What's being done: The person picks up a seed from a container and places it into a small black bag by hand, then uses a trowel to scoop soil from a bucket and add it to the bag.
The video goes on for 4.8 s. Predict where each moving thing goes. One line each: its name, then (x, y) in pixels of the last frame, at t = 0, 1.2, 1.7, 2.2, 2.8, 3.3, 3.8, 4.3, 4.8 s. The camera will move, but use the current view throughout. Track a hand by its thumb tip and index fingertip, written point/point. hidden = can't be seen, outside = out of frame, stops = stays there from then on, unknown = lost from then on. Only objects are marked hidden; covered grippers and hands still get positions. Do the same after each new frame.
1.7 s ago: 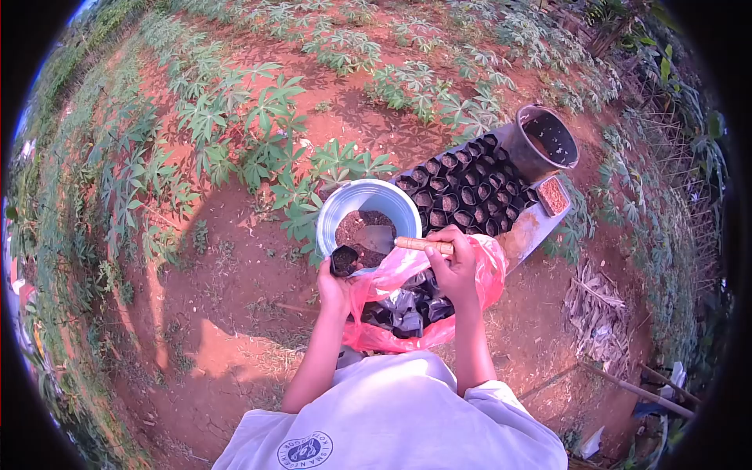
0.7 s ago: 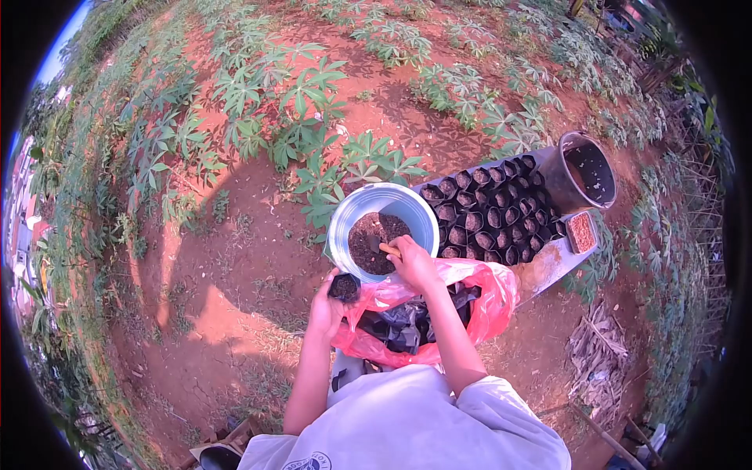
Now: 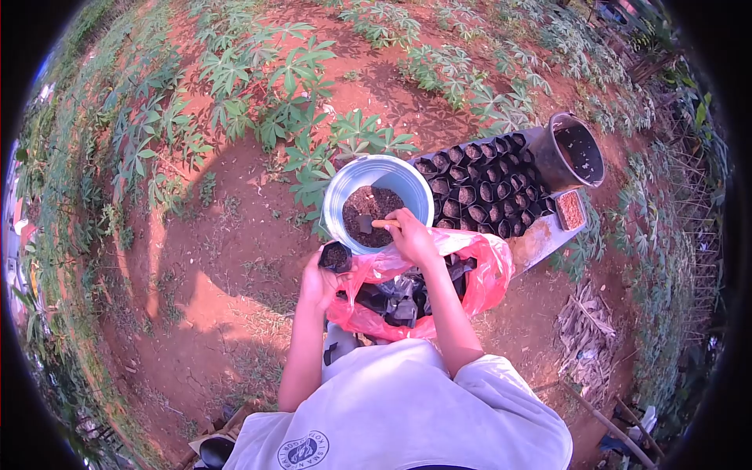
small trowel with wooden handle: (381, 223) (374, 231) (402, 223) (437, 245) (416, 259) (383, 266) (411, 233) (398, 225) (372, 224)
small black seedling bag: (336, 257) (314, 256) (329, 252) (371, 247) (357, 254) (339, 257) (327, 260) (333, 268) (322, 259)
left hand: (320, 248)/(340, 245) (299, 246)/(322, 249) (309, 244)/(332, 241) (353, 241)/(368, 232) (343, 251)/(346, 239) (322, 253)/(331, 243) (307, 252)/(328, 242) (313, 261)/(329, 252) (304, 251)/(321, 244)
right hand: (390, 226)/(394, 221) (394, 231)/(393, 229) (425, 226)/(422, 222) (469, 248)/(465, 243) (436, 262)/(443, 255) (402, 272)/(408, 265) (436, 248)/(437, 237) (414, 234)/(414, 222) (383, 233)/(377, 222)

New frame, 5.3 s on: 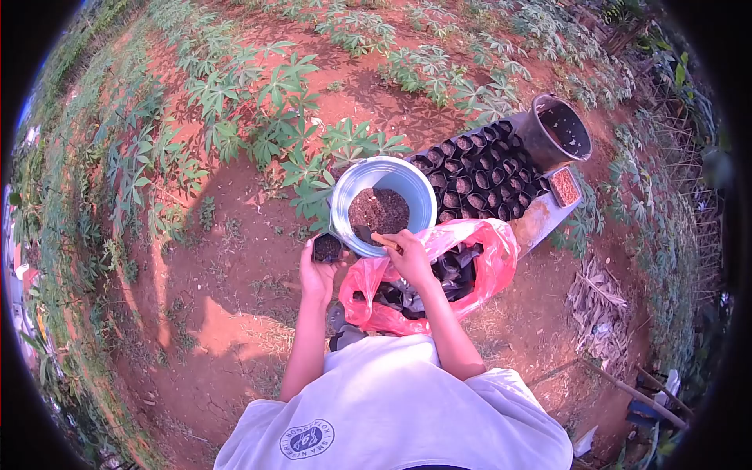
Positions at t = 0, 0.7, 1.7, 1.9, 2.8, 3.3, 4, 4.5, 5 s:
small trowel with wooden handle: (378, 237) (388, 227) (460, 243) (474, 246) (489, 264) (469, 278) (426, 283) (406, 235) (384, 216)
small black seedling bag: (327, 248) (314, 255) (414, 268) (427, 269) (439, 277) (416, 275) (389, 281) (351, 277) (330, 272)
left hand: (309, 241)/(328, 236) (293, 249)/(314, 243) (396, 261)/(414, 254) (411, 259)/(428, 255) (427, 263)/(442, 268) (403, 265)/(419, 262) (371, 271)/(386, 267) (338, 271)/(356, 265) (314, 263)/(334, 263)
right hand: (388, 249)/(384, 236) (408, 229)/(406, 226) (485, 230)/(479, 228) (496, 233)/(491, 231) (507, 261)/(503, 252) (487, 284)/(482, 273) (449, 284)/(443, 275) (436, 237)/(434, 228) (398, 222)/(397, 213)

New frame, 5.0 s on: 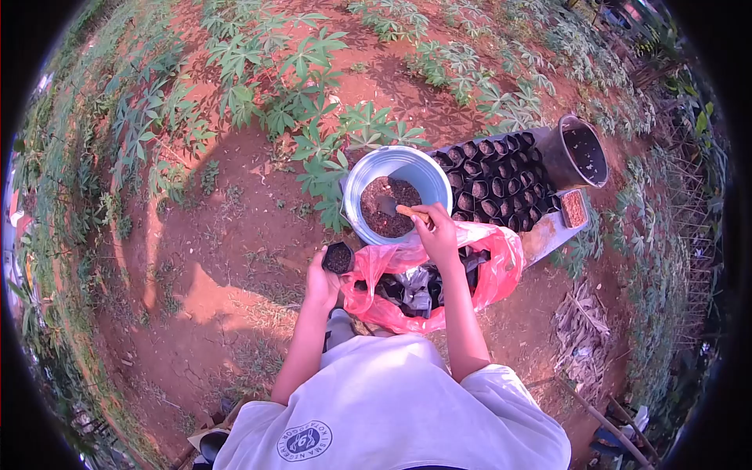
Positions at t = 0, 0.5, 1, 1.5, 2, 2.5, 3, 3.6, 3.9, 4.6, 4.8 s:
small trowel with wooden handle: (403, 209) (401, 220) (401, 226) (405, 223) (403, 225) (401, 229) (404, 235) (403, 233) (408, 230) (447, 216) (460, 215)
small black seedling bag: (337, 258) (337, 265) (342, 270) (347, 277) (346, 272) (329, 266) (327, 255) (320, 262) (331, 261) (366, 243) (380, 240)
left hand: (323, 247)/(344, 250) (320, 251)/(341, 251) (322, 258)/(343, 258) (327, 268)/(348, 264) (327, 262)/(347, 260) (311, 255)/(335, 254) (312, 241)/(334, 245) (304, 250)/(322, 252) (313, 249)/(336, 252) (351, 230)/(368, 232) (360, 226)/(380, 228)
right hand: (417, 218)/(417, 209) (409, 229)/(409, 220) (413, 235)/(411, 226) (415, 233)/(409, 223) (415, 234)/(409, 224) (415, 236)/(412, 228) (425, 244)/(422, 237) (424, 240)/(422, 236) (428, 239)/(426, 234) (473, 226)/(468, 221) (488, 222)/(482, 217)

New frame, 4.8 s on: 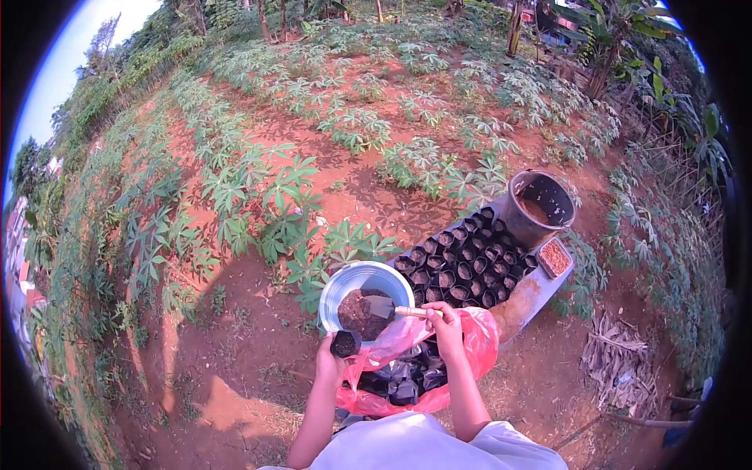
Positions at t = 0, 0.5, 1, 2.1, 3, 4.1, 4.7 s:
small trowel with wooden handle: (403, 310) (440, 314) (468, 322) (434, 344) (365, 338) (357, 338) (353, 341)
small black seedling bag: (345, 343) (381, 332) (415, 328) (406, 352) (350, 340) (337, 336) (334, 337)
left hand: (327, 334)/(344, 333) (365, 321)/(381, 319) (400, 320)/(414, 316) (389, 341)/(406, 339) (336, 328)/(351, 327) (323, 322)/(341, 324) (320, 324)/(329, 324)
right hand: (429, 310)/(425, 307) (467, 311)/(464, 309) (489, 317)/(489, 315) (436, 343)/(448, 339) (385, 341)/(387, 337) (380, 343)/(382, 341) (375, 349)/(378, 348)

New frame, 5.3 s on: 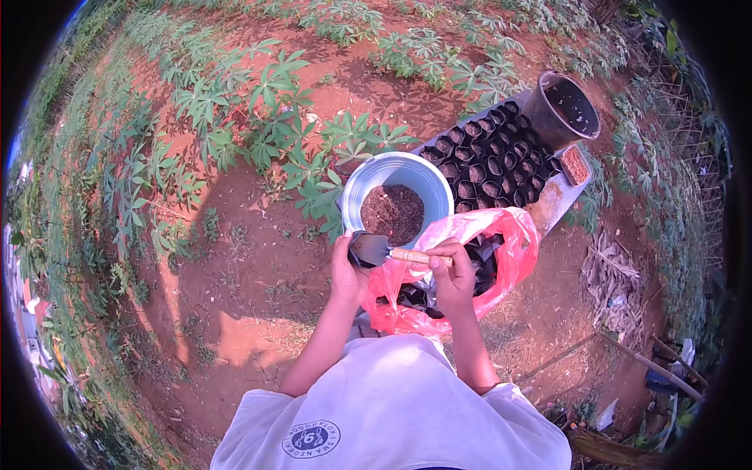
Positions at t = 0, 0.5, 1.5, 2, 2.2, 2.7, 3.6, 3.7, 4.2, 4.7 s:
small trowel with wooden handle: (398, 253) (394, 252) (395, 229) (397, 237) (399, 239) (407, 244) (420, 236) (422, 236) (463, 265) (491, 284)
small black seedling bag: (365, 249) (364, 250) (335, 259) (337, 261) (334, 265) (330, 265) (334, 262) (339, 261) (395, 267) (430, 279)
left hand: (344, 233)/(359, 233) (344, 236)/(364, 235) (316, 250)/(336, 247) (319, 252)/(338, 249) (318, 255)/(336, 252) (314, 254)/(331, 251) (318, 250)/(336, 247) (322, 249)/(341, 246) (380, 256)/(398, 251) (414, 270)/(428, 261)
right hand: (436, 256)/(435, 253) (424, 271)/(424, 260) (409, 237)/(410, 231) (413, 246)/(413, 239) (418, 248)/(418, 240) (431, 249)/(431, 241) (447, 240)/(445, 237) (450, 241)/(448, 238) (496, 271)/(492, 268) (513, 283)/(516, 278)

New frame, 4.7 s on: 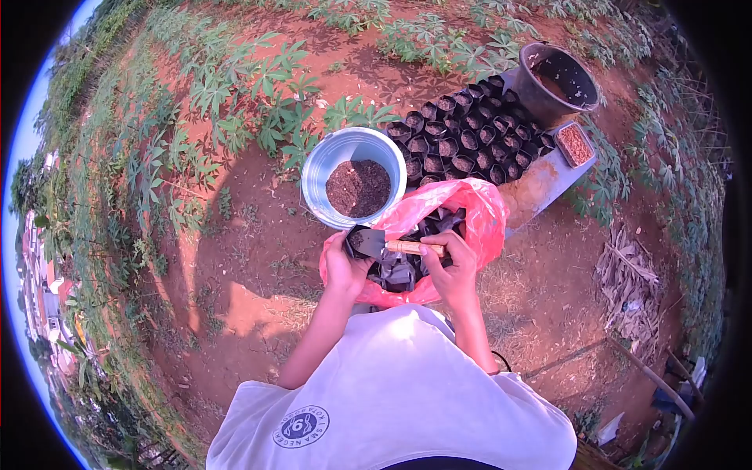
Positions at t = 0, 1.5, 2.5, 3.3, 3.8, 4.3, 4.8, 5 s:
small trowel with wooden handle: (395, 246) (286, 234) (338, 177) (345, 188) (352, 189) (354, 188) (370, 183) (377, 190)
small black seedling bag: (360, 243) (312, 255) (294, 226) (286, 231) (289, 240) (294, 254) (309, 253) (316, 248)
left hand: (342, 233)/(359, 225) (299, 245)/(310, 239) (282, 218)/(298, 217) (276, 222)/(290, 222) (277, 234)/(293, 229) (279, 248)/(296, 242) (293, 252)/(308, 242) (301, 253)/(315, 239)
right hand: (423, 249)/(429, 243) (301, 241)/(288, 228) (352, 179)/(349, 169) (363, 184)/(359, 179) (370, 181)/(366, 176) (374, 178)/(371, 174) (394, 172)/(391, 170) (407, 178)/(402, 175)

